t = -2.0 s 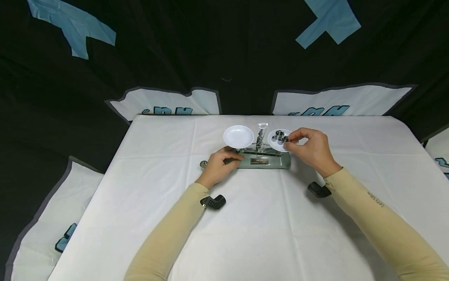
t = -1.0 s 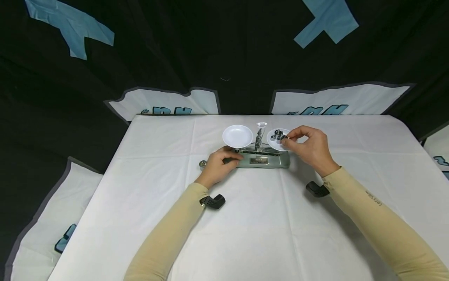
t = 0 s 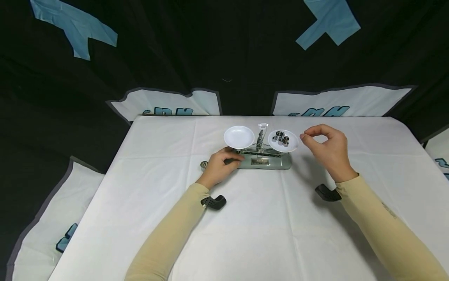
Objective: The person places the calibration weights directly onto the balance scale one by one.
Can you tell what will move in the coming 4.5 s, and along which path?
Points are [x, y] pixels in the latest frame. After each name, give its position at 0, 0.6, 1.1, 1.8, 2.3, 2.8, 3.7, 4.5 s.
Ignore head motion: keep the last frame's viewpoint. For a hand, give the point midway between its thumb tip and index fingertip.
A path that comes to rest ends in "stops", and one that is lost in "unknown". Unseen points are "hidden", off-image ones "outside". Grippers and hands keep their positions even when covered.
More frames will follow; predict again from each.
left hand: [236, 161] [236, 161] [236, 161] [232, 158] [220, 153] [211, 149] [198, 142] [201, 138]
right hand: [298, 134] [313, 135] [320, 136] [321, 142] [315, 145] [301, 153] [283, 167] [275, 167]

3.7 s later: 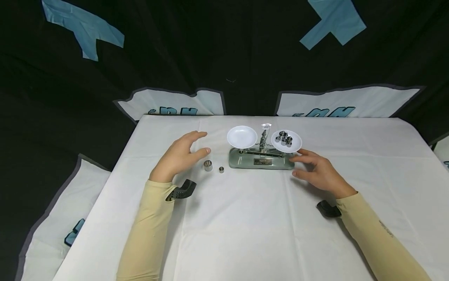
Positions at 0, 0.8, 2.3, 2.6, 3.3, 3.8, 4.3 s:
left hand: [202, 141] [205, 138] [204, 137] [205, 137] [203, 137] [201, 139] [182, 156]
right hand: [286, 167] [278, 167] [274, 163] stops

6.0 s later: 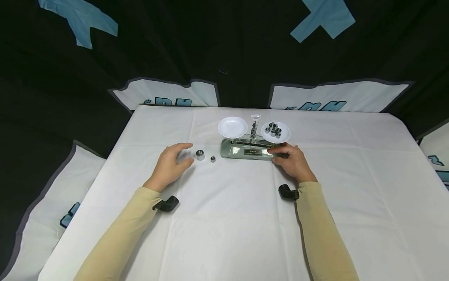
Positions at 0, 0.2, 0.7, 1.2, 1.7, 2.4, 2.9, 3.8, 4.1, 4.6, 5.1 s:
large steel calibration weight: [200, 155] [200, 155] [200, 155] [200, 154] [200, 153] [200, 154] [200, 154] [198, 133] [207, 120] [220, 118] [231, 120]
left hand: [187, 152] [189, 150] [192, 150] [195, 153] [196, 153] [196, 154] [197, 155] [197, 134] [205, 123] [217, 119] [227, 121]

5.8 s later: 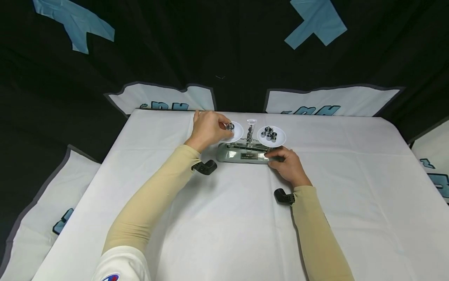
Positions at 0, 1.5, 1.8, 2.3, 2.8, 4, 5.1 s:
left hand: [225, 128] [225, 128] [225, 127] [216, 124] [199, 128] [194, 156] [207, 161]

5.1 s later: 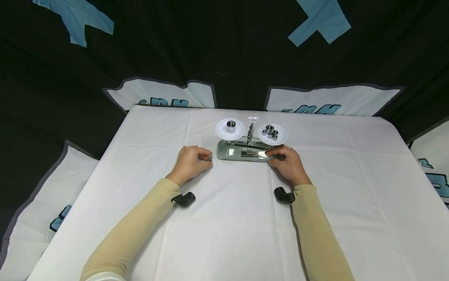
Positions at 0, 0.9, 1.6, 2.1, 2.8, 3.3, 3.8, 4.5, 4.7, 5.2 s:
small steel calibration weight: [210, 159] [210, 159] [210, 159] [208, 156] [205, 136] [216, 123] [221, 123] [223, 126] stops
left hand: [207, 159] [207, 161] [207, 161] [205, 157] [202, 136] [213, 125] [218, 124] stops

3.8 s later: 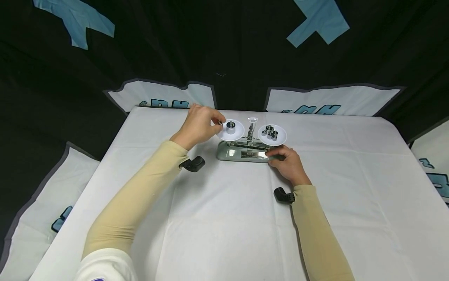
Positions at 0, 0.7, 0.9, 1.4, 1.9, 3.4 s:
left hand: [218, 125] [218, 127] [218, 128] [218, 128] [218, 127] [208, 126]

